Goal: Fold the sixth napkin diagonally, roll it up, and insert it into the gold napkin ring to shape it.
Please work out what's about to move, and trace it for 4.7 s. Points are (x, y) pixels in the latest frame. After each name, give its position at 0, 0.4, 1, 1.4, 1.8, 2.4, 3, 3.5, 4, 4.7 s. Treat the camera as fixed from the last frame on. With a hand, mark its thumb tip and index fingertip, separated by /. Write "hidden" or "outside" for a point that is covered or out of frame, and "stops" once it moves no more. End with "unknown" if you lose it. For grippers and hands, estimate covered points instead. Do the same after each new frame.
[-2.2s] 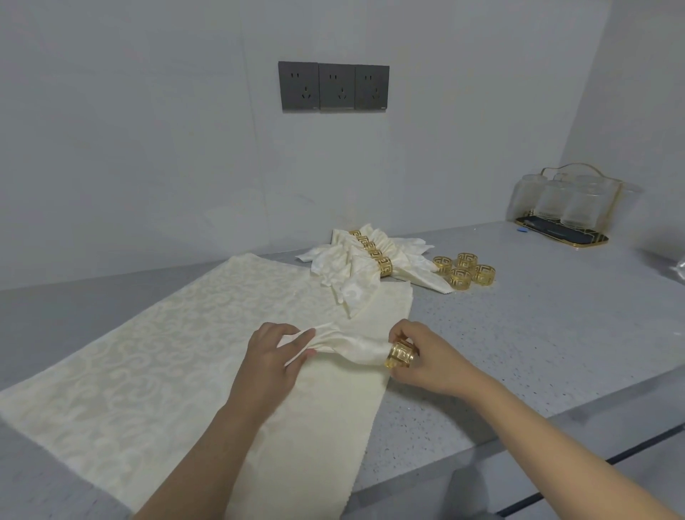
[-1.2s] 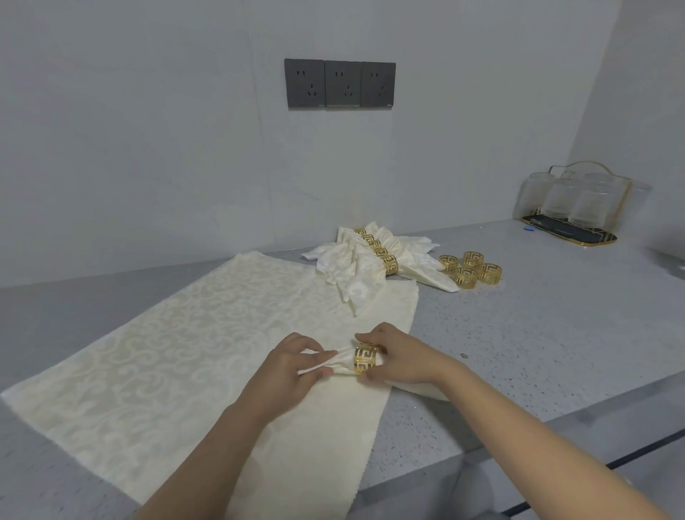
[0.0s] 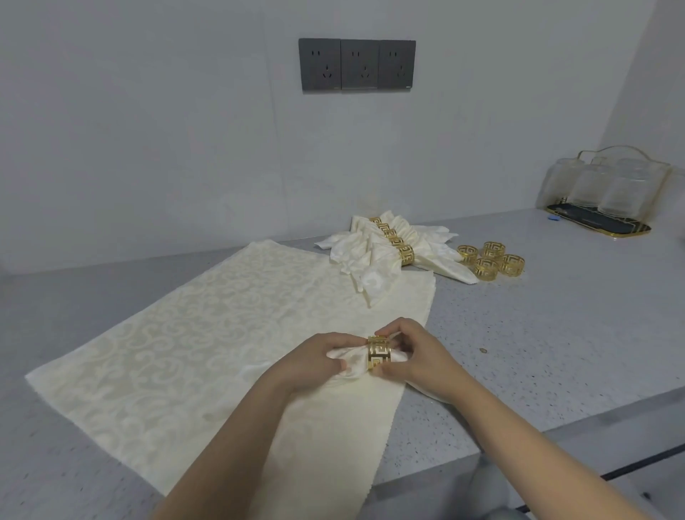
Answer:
cream patterned napkin: (354, 359) (348, 355) (377, 356) (369, 358) (369, 356) (362, 359) (355, 355) (316, 361) (321, 368) (355, 358)
gold napkin ring: (378, 354) (368, 355) (359, 355) (350, 361) (351, 358) (341, 356) (335, 356) stops
left hand: (348, 367)/(372, 344) (364, 356)/(353, 335) (363, 373)/(361, 338) (349, 378)/(351, 346) (350, 377)/(351, 342) (355, 374)/(351, 340) (334, 361)/(320, 330) (316, 364)/(308, 370) (322, 347)/(302, 382) (355, 372)/(342, 337)
right hand: (373, 369)/(376, 337) (364, 372)/(363, 331) (368, 365)/(365, 336) (369, 359)/(362, 347) (369, 361)/(360, 347) (372, 361)/(365, 351) (360, 360)/(351, 333) (333, 356)/(328, 328) (344, 339)/(336, 323) (357, 320)/(351, 333)

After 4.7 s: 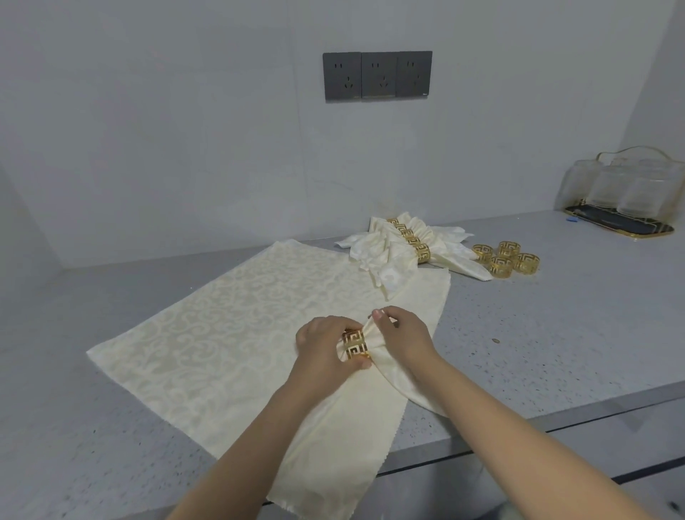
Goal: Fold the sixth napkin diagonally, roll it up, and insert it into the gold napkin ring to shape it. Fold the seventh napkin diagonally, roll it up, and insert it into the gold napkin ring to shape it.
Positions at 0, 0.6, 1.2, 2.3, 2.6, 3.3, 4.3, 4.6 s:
cream patterned napkin: (374, 343) (338, 329) (357, 305) (424, 266) (414, 270) stops
gold napkin ring: (355, 344) (358, 324) (382, 309) (441, 260) (430, 266) stops
cream patterned napkin: (270, 338) (270, 338) (270, 338) (270, 338) (270, 338) (270, 338) (270, 338) (293, 344)
left hand: (374, 354)/(362, 323) (321, 305)/(312, 306) (383, 304)/(350, 292) (410, 246)/(403, 245) (400, 253)/(397, 255) (400, 257)/(396, 252) (324, 410)/(320, 385) (321, 408)/(317, 398)
right hand: (376, 308)/(370, 321) (386, 296)/(382, 311) (406, 285)/(420, 309) (465, 240)/(468, 252) (452, 247)/(458, 260) (445, 256)/(438, 251) (345, 402)/(341, 375) (342, 396)/(349, 394)

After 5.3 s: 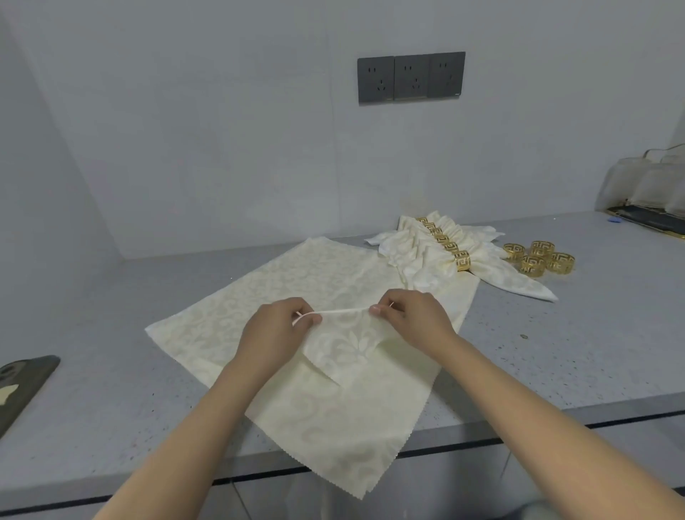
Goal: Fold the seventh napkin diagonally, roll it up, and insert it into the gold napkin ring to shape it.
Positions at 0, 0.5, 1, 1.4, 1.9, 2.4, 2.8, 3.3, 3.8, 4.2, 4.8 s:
cream patterned napkin: (334, 324) (331, 329) (327, 349) (328, 364) (327, 360) (328, 366) (324, 359) (323, 358) (326, 366) (326, 365) (322, 362)
left hand: (317, 310)/(314, 321) (305, 314)/(290, 326) (298, 304)/(294, 304) (311, 325)/(315, 327) (303, 277)/(297, 282) (304, 271)/(297, 272) (302, 269)/(293, 260) (303, 264)/(298, 265) (301, 276)/(301, 271) (311, 280)/(303, 277) (310, 282)/(306, 279)
right hand: (370, 303)/(381, 316) (359, 302)/(374, 315) (347, 303)/(343, 295) (328, 338)/(325, 328) (328, 261)/(333, 281) (338, 268)/(341, 270) (329, 265)/(333, 265) (326, 258)/(330, 265) (331, 269)/(327, 267) (318, 279)/(327, 275) (321, 275)/(322, 275)

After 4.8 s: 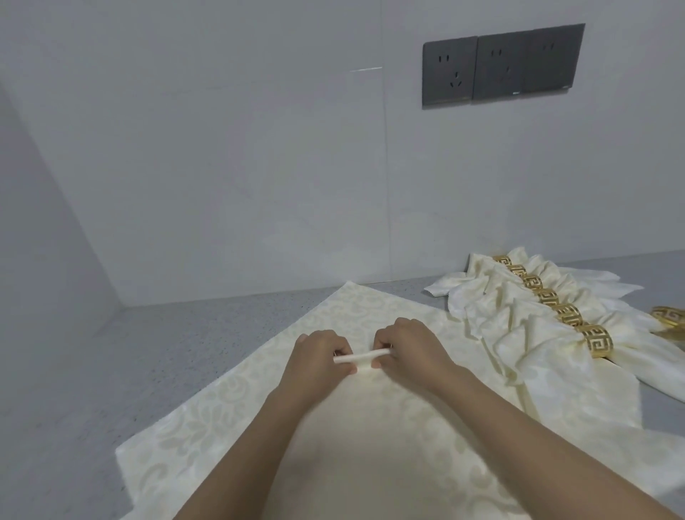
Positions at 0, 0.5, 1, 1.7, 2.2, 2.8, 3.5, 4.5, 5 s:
cream patterned napkin: (364, 445) (372, 455) (378, 459) (377, 454) (383, 466) (380, 464) (384, 462) (385, 466) (387, 497)
left hand: (356, 366)/(351, 365) (359, 389)/(358, 392) (359, 388)/(357, 393) (354, 386)/(344, 381) (357, 420)/(348, 423) (358, 420)/(337, 396) (356, 435)/(342, 427) (361, 448)/(349, 436) (356, 496)/(349, 493)
right hand: (373, 355)/(374, 355) (385, 384)/(385, 383) (389, 377)/(391, 382) (383, 381)/(392, 372) (397, 416)/(415, 414) (396, 398)/(397, 368) (405, 417)/(414, 418) (407, 436)/(420, 426) (416, 486)/(429, 488)

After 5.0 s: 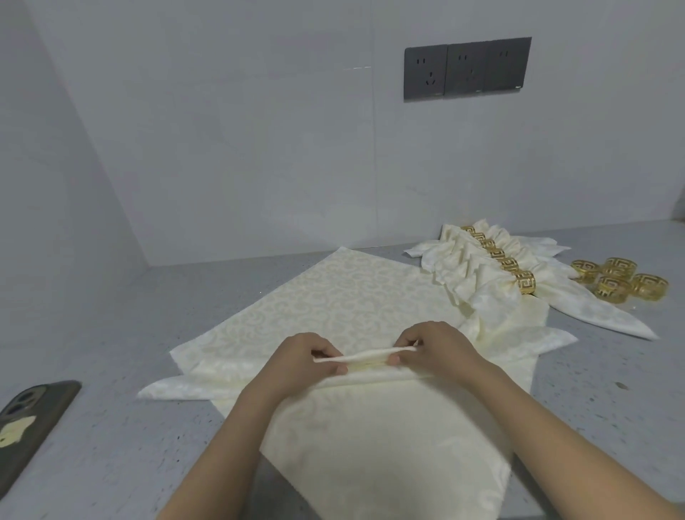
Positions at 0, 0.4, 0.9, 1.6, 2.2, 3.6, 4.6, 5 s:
cream patterned napkin: (367, 366) (374, 371) (381, 370) (318, 374) (324, 379) (358, 381) (380, 380) (371, 383)
left hand: (347, 366)/(342, 364) (353, 365)/(347, 367) (350, 373)/(358, 343) (308, 378)/(293, 358) (315, 377)/(302, 372) (343, 389)/(356, 358) (364, 387)/(353, 369) (350, 349)/(345, 361)
right hand: (386, 359)/(394, 359) (394, 365)/(386, 371) (417, 358)/(416, 364) (326, 377)/(327, 361) (325, 377)/(318, 355) (370, 377)/(373, 373) (399, 362)/(403, 352) (380, 352)/(376, 357)

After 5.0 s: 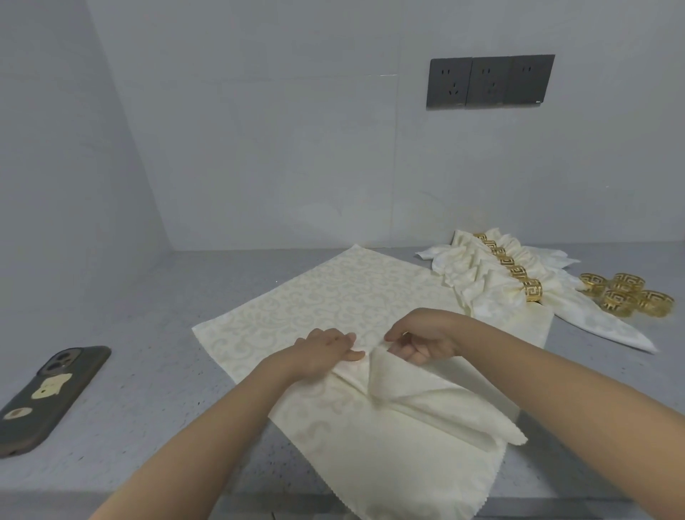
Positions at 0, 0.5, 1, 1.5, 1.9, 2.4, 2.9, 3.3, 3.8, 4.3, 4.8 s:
cream patterned napkin: (377, 370) (364, 376) (376, 372) (372, 376) (373, 371) (372, 361) (372, 360) (380, 358) (381, 352) (417, 344) (520, 318)
left hand: (360, 336)/(353, 349) (355, 373)/(364, 354) (369, 357)/(371, 325) (364, 361)/(377, 336) (371, 378)/(380, 341) (359, 356)/(382, 337) (370, 355)/(381, 341) (381, 361)/(390, 334) (374, 350)/(389, 329) (395, 337)/(409, 320) (501, 315)/(506, 302)
right hand: (388, 341)/(383, 346) (386, 347)/(375, 347) (378, 344)/(375, 342) (363, 395)/(364, 362) (381, 366)/(372, 364) (385, 351)/(381, 355) (377, 361)/(376, 354) (380, 357)/(379, 353) (383, 348)/(388, 349) (448, 326)/(437, 320) (574, 318)/(563, 309)

